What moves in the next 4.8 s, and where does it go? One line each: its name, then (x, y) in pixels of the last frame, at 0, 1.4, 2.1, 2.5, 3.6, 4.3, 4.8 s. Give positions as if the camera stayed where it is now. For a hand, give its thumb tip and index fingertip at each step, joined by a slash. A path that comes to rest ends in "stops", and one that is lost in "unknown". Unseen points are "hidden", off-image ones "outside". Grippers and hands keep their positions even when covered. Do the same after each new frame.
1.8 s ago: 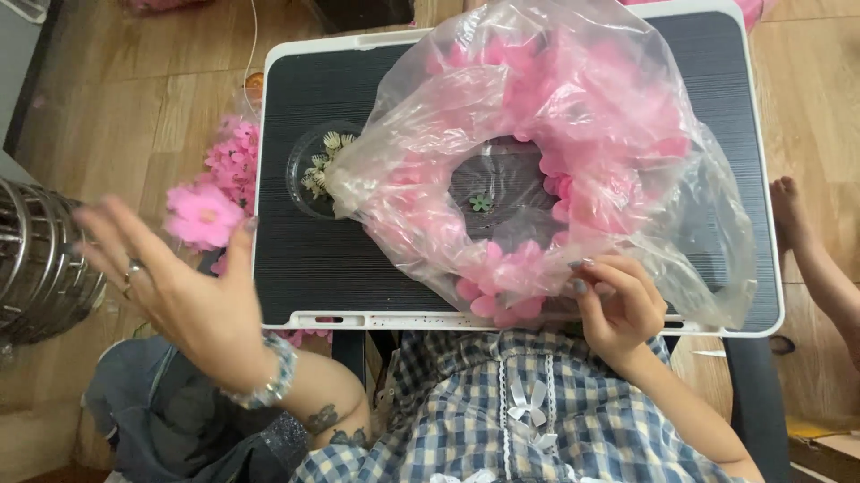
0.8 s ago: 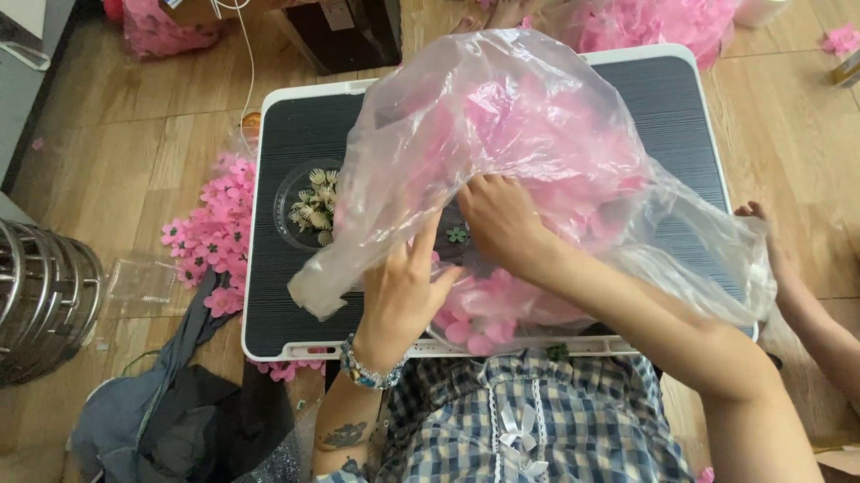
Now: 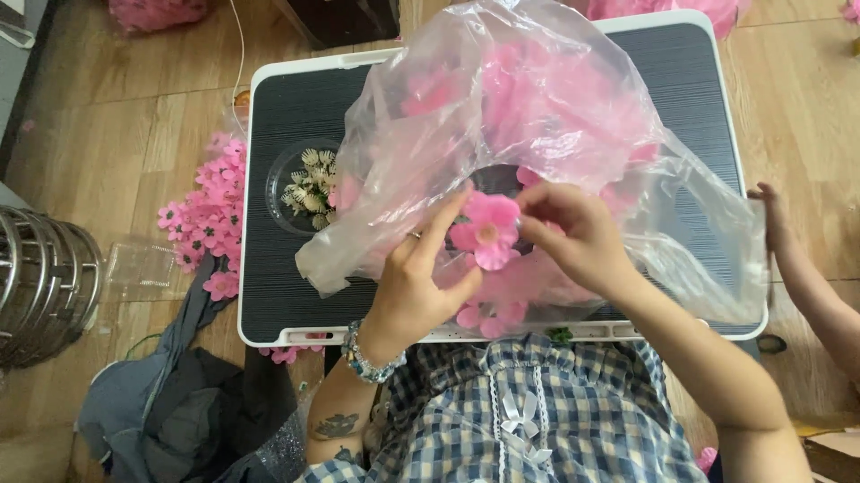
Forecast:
pink fabric flower with layered petals: (486, 231) (539, 305) (547, 324) (536, 325) (523, 301) stops
cream plastic flower stamen: (486, 233) hidden hidden hidden (536, 311) (537, 321) (538, 327)
left hand: (481, 265)/(473, 194) (555, 347)/(566, 286) (553, 335)/(553, 292) (539, 352)/(539, 302) (535, 317)/(509, 302) (534, 309)/(508, 320) (532, 305)/(500, 333)
right hand: (504, 226)/(503, 207) (549, 307)/(555, 297) (547, 326)/(555, 315) (545, 334)/(553, 320) (534, 321)/(529, 313) (535, 335)/(540, 318) (529, 340)/(543, 317)

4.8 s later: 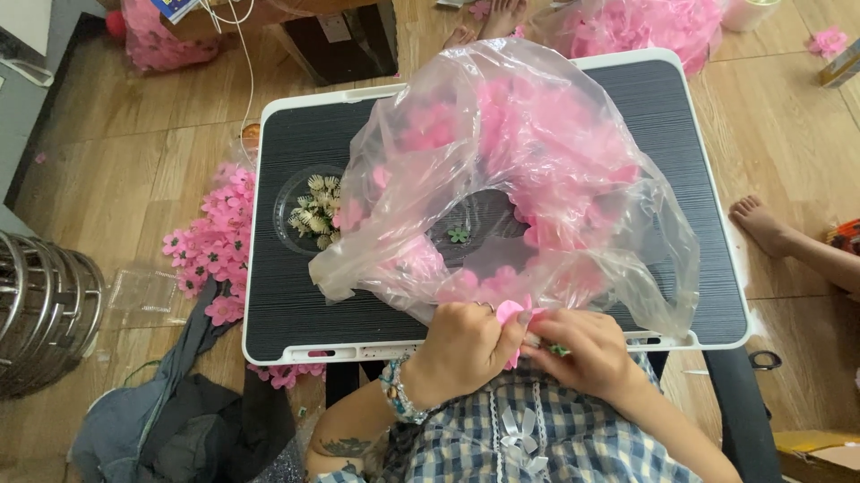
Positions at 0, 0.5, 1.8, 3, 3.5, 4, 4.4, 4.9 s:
pink fabric flower with layered petals: (515, 318) (523, 322) (524, 330) (505, 295) (495, 264) (497, 278) (507, 267) (510, 257)
cream plastic flower stamen: (531, 339) (532, 339) (538, 345) (559, 341) (545, 330) (523, 349) (542, 313) (525, 310)
left hand: (524, 317)/(495, 346) (526, 331)/(510, 328) (524, 333)/(514, 333) (499, 273)/(523, 314) (491, 249)/(506, 250) (504, 272)/(496, 268) (498, 267)/(508, 259) (501, 256)/(506, 259)
right hand: (523, 352)/(535, 329) (530, 351)/(521, 351) (533, 349)/(524, 342) (554, 349)/(547, 324) (535, 334)/(535, 312) (518, 352)/(514, 332) (532, 310)/(530, 294) (517, 312)/(512, 294)

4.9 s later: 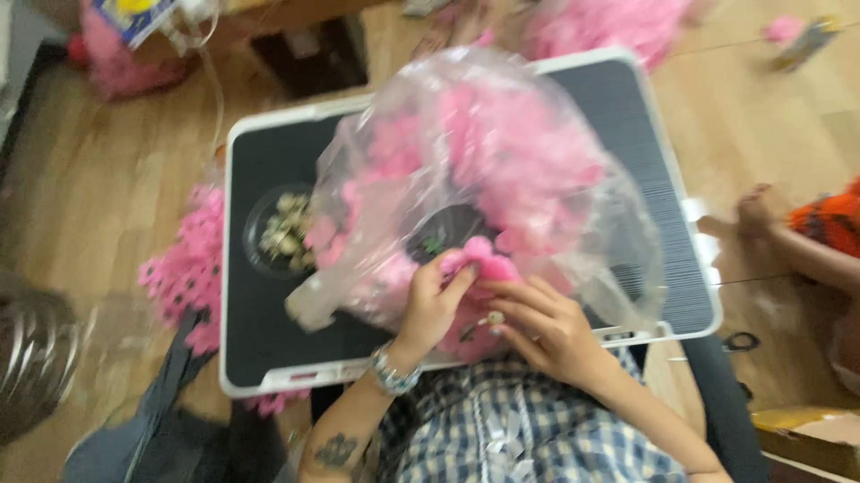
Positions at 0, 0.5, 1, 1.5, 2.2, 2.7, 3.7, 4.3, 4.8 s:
pink fabric flower with layered petals: (478, 267) (505, 292) (517, 298) (483, 271) (491, 275) (507, 270) (493, 258) stops
single pink petal layer: hidden hidden hidden hidden (449, 273) (449, 273) (447, 293) stops
cream plastic flower stamen: (494, 319) (591, 338) (726, 363) (522, 296) (537, 289) (537, 281) (571, 290) (551, 306) (507, 309)
left hand: (472, 266)/(477, 269) (489, 292)/(497, 274) (516, 293)/(521, 278) (490, 278)/(488, 275) (475, 269)/(478, 261) (486, 277)/(485, 272) (478, 274)/(489, 263) (474, 275)/(487, 263) (482, 280)/(483, 264)
right hand: (487, 322)/(482, 304) outside (712, 378)/(705, 338) (514, 303)/(512, 285) (525, 292)/(530, 278) (528, 280)/(528, 265) (560, 294)/(559, 272) (540, 312)/(537, 302) (497, 307)/(492, 291)

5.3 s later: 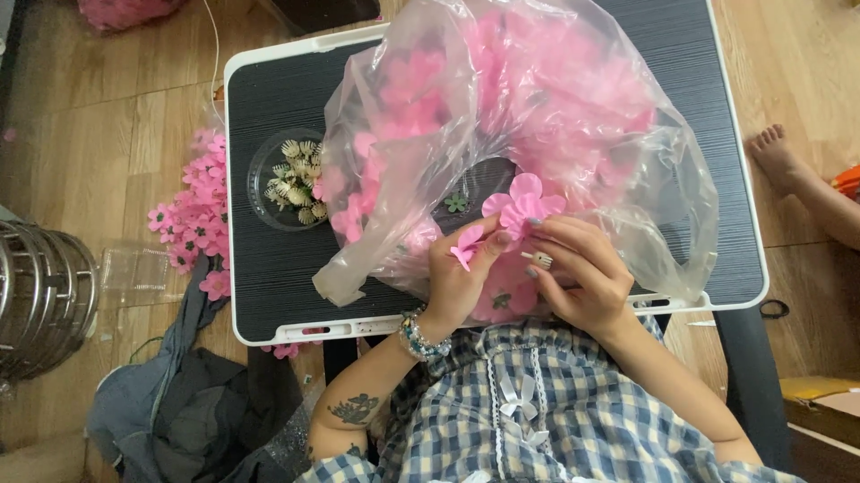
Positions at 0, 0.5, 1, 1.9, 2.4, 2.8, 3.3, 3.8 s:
pink fabric flower with layered petals: (523, 208) (519, 224) (525, 224) (532, 249) (532, 237) (527, 242) stops
single pink petal layer: (466, 247) (470, 259) (481, 261) (488, 266) (488, 259) (484, 258) (485, 263) (491, 259)
left hand: (510, 228)/(507, 210) (517, 239)/(516, 223) (512, 245)/(512, 217) (534, 250)/(538, 238) (535, 251)/(533, 242) (528, 244)/(528, 238) (530, 251)/(533, 243) (533, 251)/(537, 244)
right hand: (525, 259)/(529, 243) (544, 253)/(549, 239) (528, 262)/(542, 241) (523, 263)/(546, 254) (534, 254)/(546, 239) (526, 271)/(543, 253) (527, 264)/(543, 255) (524, 261)/(544, 257)

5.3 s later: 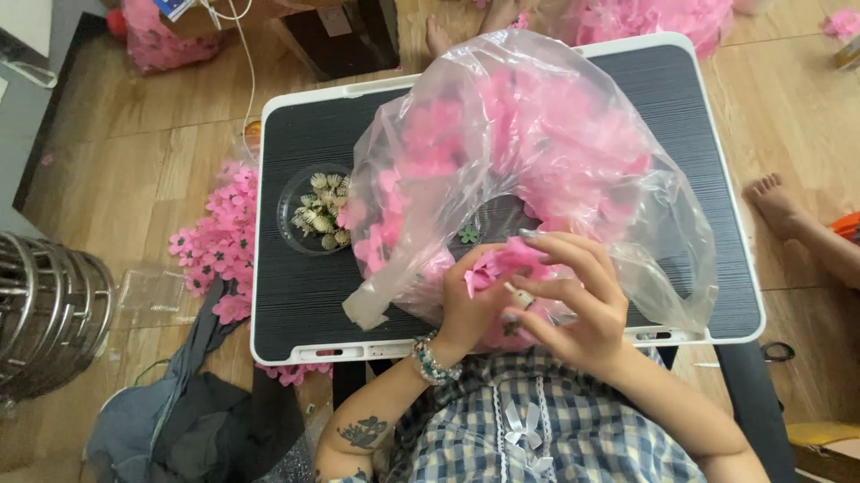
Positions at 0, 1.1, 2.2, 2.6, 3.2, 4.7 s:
pink fabric flower with layered petals: (512, 263) (528, 256) (527, 266) (535, 265) (533, 275) (546, 276)
single pink petal layer: (477, 276) (483, 275) (494, 285) (495, 285) (511, 301) (516, 302)
cream plastic flower stamen: (521, 298) (543, 290) (556, 285) (555, 286) (548, 288) hidden
left hand: (519, 270)/(516, 250) (525, 269)/(511, 243) (535, 276)/(535, 266) (535, 271)/(538, 267) (537, 279)/(538, 267) (525, 277)/(542, 268)
right hand: (503, 304)/(514, 284) (527, 291)/(539, 280) (540, 288)/(549, 271) (537, 285)/(549, 272) (534, 281)/(544, 274) (549, 287)/(565, 278)

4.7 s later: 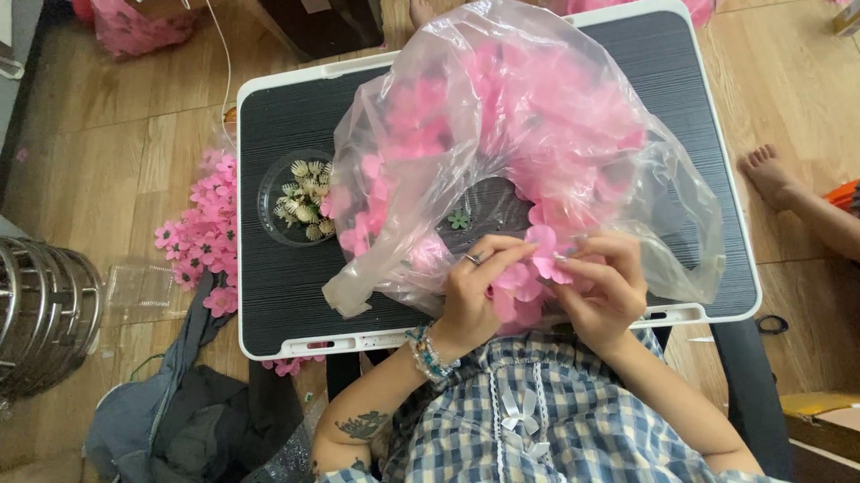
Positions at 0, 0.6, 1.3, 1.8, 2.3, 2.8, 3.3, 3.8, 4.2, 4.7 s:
pink fabric flower with layered petals: (540, 259) (531, 264) (549, 267) (555, 272) (567, 279) (558, 287) (549, 288) (538, 295) (538, 290) (541, 282)
single pink petal layer: (509, 287) (487, 285) (514, 306) (516, 311) (498, 259) (501, 237) (515, 246) (522, 245) stops
left hand: (518, 261)/(536, 251) (521, 263)/(525, 256) (538, 274)/(548, 266) (547, 283)/(558, 275) (501, 261)/(491, 236) (491, 239)/(491, 229) (498, 243)/(500, 247) (520, 257)/(521, 240) (529, 260)/(521, 239) (526, 264)/(513, 239)
right hand: (543, 270)/(559, 261) (535, 280)/(544, 276) (539, 269)/(553, 261) (532, 276)/(545, 249) (555, 284)/(570, 263) (547, 289)/(558, 272) (544, 288)/(553, 277) (537, 303)/(542, 284) (535, 289)/(537, 275) (535, 280)/(542, 269)

